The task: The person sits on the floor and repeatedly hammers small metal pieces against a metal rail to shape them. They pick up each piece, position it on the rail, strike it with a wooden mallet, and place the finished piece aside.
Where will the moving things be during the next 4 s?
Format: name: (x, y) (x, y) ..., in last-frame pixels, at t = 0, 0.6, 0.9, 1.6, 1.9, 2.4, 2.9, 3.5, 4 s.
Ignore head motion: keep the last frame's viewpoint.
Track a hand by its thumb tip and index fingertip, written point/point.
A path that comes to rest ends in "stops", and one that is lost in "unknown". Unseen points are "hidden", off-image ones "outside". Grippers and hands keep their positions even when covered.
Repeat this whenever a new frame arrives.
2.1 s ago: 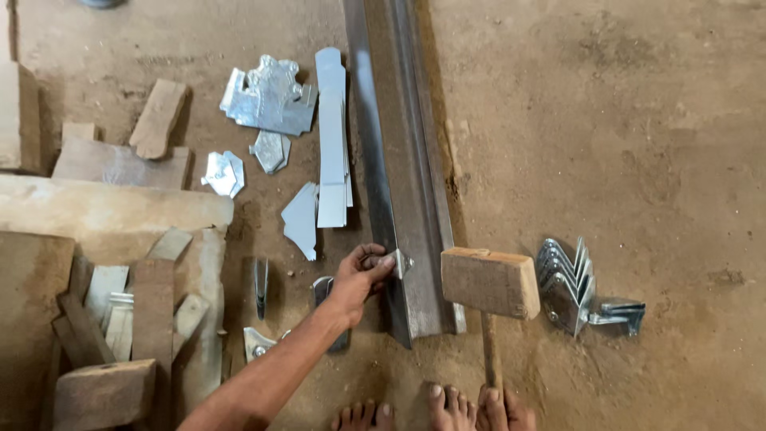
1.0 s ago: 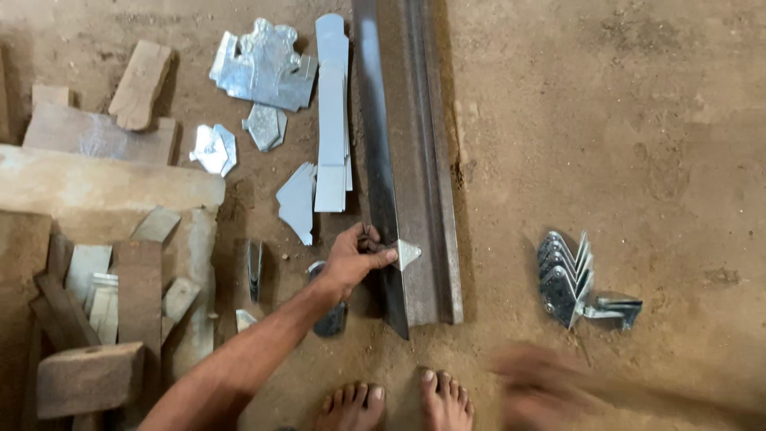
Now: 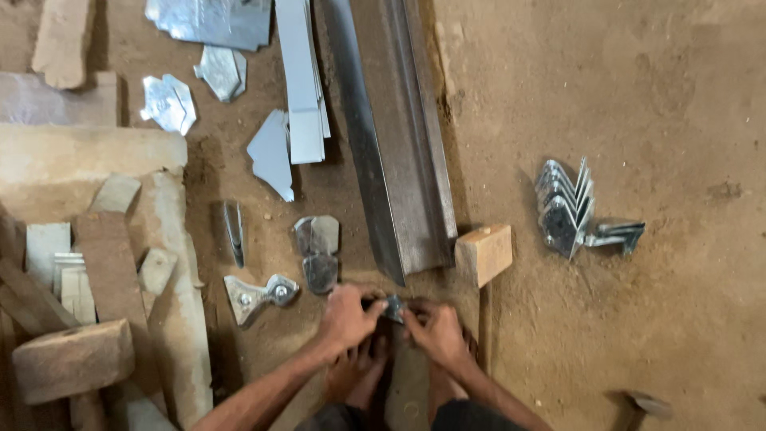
small pointed metal bracket: (394, 309) (576, 280) (624, 243) hidden hidden hidden hidden hidden hidden
stack of rounded metal plates: (318, 253) (318, 253) (318, 253) (318, 253) (318, 253) (322, 228) (336, 229) (514, 74) (531, 65)
left hand: (385, 306)/(381, 298) (409, 348)/(412, 332) (393, 337)/(391, 331) (279, 297)/(282, 266) (294, 249)/(277, 227) (339, 242)/(290, 218) (344, 244)/(311, 219) (415, 265)/(407, 236) (404, 270)/(404, 254)
right hand: (404, 316)/(406, 314) (581, 282)/(586, 276) (628, 245)/(665, 219) (432, 317)/(448, 305) (493, 303)/(519, 284) (463, 293)/(495, 269) (458, 290)/(466, 276) (509, 88)/(519, 64) (542, 63)/(569, 47)

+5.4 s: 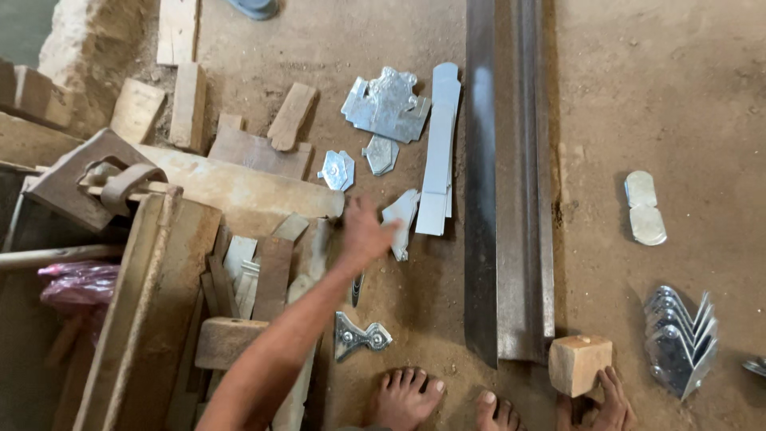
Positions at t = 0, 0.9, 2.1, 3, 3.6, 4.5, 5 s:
wooden mallet: (580, 364) (580, 364) (582, 366) (552, 302) (594, 338) (596, 295) (746, 382)
bunch of curved metal strips: (357, 291) (317, 112) (329, 135) stops
hexagonal metal corner piece: (335, 170) (335, 170) (344, 168) (483, 292) stops
left hand: (395, 225)/(370, 195) (319, 115)/(330, 95) (349, 168)/(334, 149) (483, 293)/(484, 275) stops
right hand: (562, 386)/(605, 366) (572, 355)/(598, 327) (553, 418)/(592, 416) outside outside (576, 407)/(560, 410) (591, 414)/(577, 429)

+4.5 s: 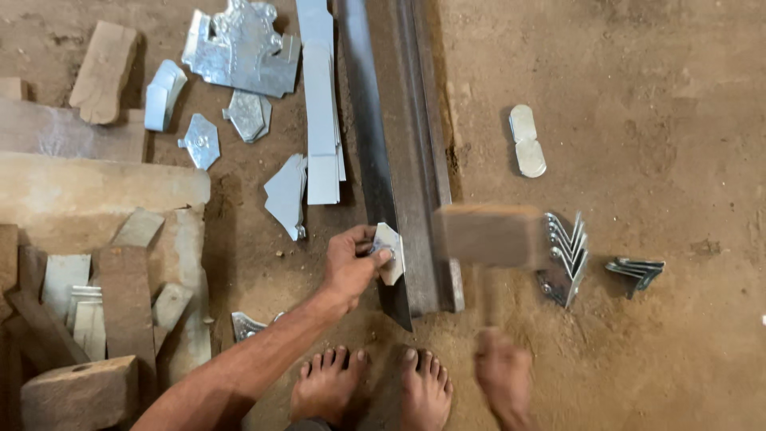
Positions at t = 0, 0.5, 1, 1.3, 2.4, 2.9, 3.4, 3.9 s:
wooden mallet: (488, 236) (602, 289) (713, 306) (496, 256) (581, 272) (622, 422) (673, 252) (505, 253)
hexagonal metal corner piece: (388, 254) (390, 254) (391, 252) (398, 254) (389, 236) (389, 236) (386, 234) hidden
left hand: (387, 253)/(388, 238) (388, 251)/(386, 235) (390, 252)/(390, 239) (399, 260)/(406, 243) (383, 236)/(383, 229) (384, 236)/(383, 229) (384, 239)/(383, 231) (417, 300)/(427, 293)
right hand: (479, 342)/(466, 348) (491, 346)/(482, 360) (515, 345)/(495, 355) (479, 349)/(508, 329) (427, 363)/(434, 352) (409, 366)/(417, 355) (413, 365)/(420, 351) (471, 350)/(492, 326)

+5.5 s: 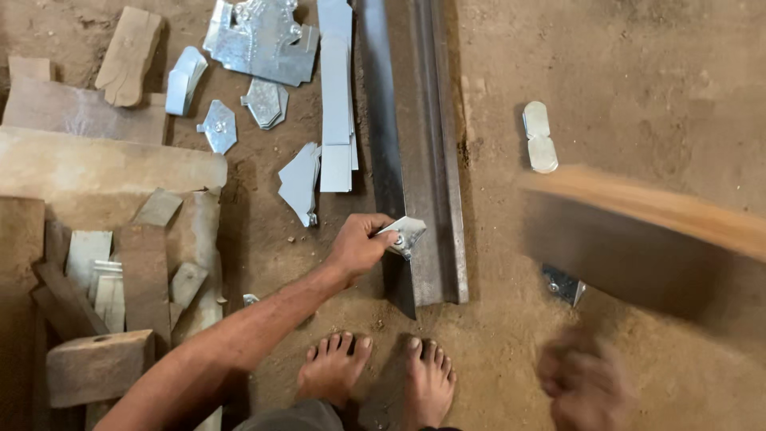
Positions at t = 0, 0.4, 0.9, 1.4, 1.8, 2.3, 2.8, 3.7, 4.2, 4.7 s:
wooden mallet: (652, 251) (704, 396) (683, 225) (501, 223) (452, 201) (501, 253) (488, 261) (485, 235) (667, 323) (648, 356)
hexagonal metal corner piece: (402, 235) (401, 236) (396, 238) (388, 221) (385, 221) (331, 252) (324, 258) stops
hexagonal metal corner piece: (219, 126) (219, 126) (219, 126) (219, 126) (219, 126) (219, 126) (217, 115) (388, 234) stops
left hand: (396, 235)/(402, 232) (394, 234)/(398, 234) (394, 237)/(395, 236) (387, 228)/(383, 218) (382, 223)/(376, 218) (336, 252)/(330, 243) (213, 110)/(202, 104) (383, 236)/(385, 222) (388, 236)/(391, 222) (388, 234)/(392, 221)
right hand: (438, 348)/(444, 343) (426, 343)/(435, 332) (432, 324)/(436, 335) (507, 330)/(498, 340) (490, 297)/(480, 309) (509, 332)/(492, 341) (402, 337)/(411, 332) (480, 343)/(467, 343) (407, 351)/(416, 345) (434, 345)/(437, 337)

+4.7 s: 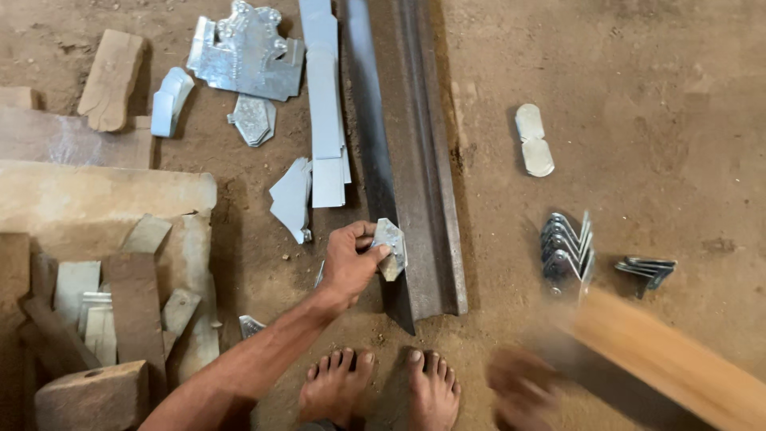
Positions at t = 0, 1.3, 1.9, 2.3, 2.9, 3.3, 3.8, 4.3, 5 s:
wooden mallet: (664, 365) (711, 397) (509, 242) (508, 263) (517, 285) (610, 369) (611, 237) (586, 291) (493, 272)
hexagonal metal corner piece: (389, 249) (390, 247) (389, 247) (430, 315) (391, 241) (390, 242) (388, 240) (387, 241) (429, 304)
left hand: (387, 248)/(390, 234) (390, 249)/(388, 236) (394, 248)/(390, 230) (415, 318)/(425, 302) (386, 242)/(382, 214) (384, 240)/(375, 221) (386, 235)/(373, 222) (385, 238)/(371, 227) (424, 314)/(426, 287)
right hand: (440, 358)/(443, 349) (418, 355)/(427, 341) (497, 337)/(506, 342) (439, 340)/(437, 330) (493, 366)/(497, 355) (410, 359)/(421, 350) (413, 358)/(424, 349) (442, 344)/(448, 357) (444, 332)/(443, 318)

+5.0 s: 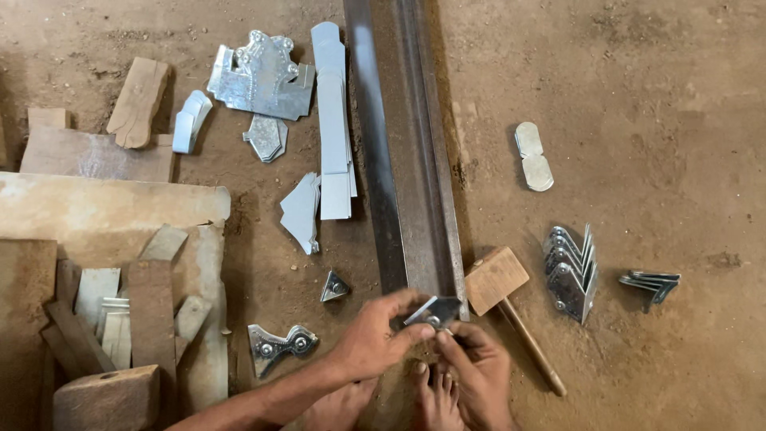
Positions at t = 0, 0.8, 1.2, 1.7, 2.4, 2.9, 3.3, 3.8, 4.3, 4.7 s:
wooden mallet: (496, 280) (645, 268) (717, 259) (526, 205) (706, 321) (475, 236) (508, 288) stops
hexagonal metal corner piece: (433, 314) (399, 255) (398, 254) (397, 254) (387, 252) (366, 239) (329, 289) (323, 293) stops
hexagonal metal corner piece: (266, 138) (266, 138) (266, 138) (266, 138) (266, 138) (266, 138) (266, 138) (268, 135) (360, 286) (407, 356)
left hand: (429, 322)/(431, 295) (389, 259)/(397, 254) (389, 258)/(397, 255) (390, 257)/(394, 252) (385, 258)/(379, 251) (359, 252)/(355, 243) (336, 294)/(320, 281) (274, 133)/(238, 116) (358, 292)/(359, 261) (405, 352)/(415, 326)
right hand: (449, 342)/(448, 329) (442, 367)/(446, 358) (552, 361)/(522, 366) (503, 334)/(496, 344) (559, 395)/(546, 387) (497, 343)/(481, 367) (397, 344)/(409, 346) (390, 346)/(367, 345) (413, 371)/(440, 318) (396, 400)/(410, 311)

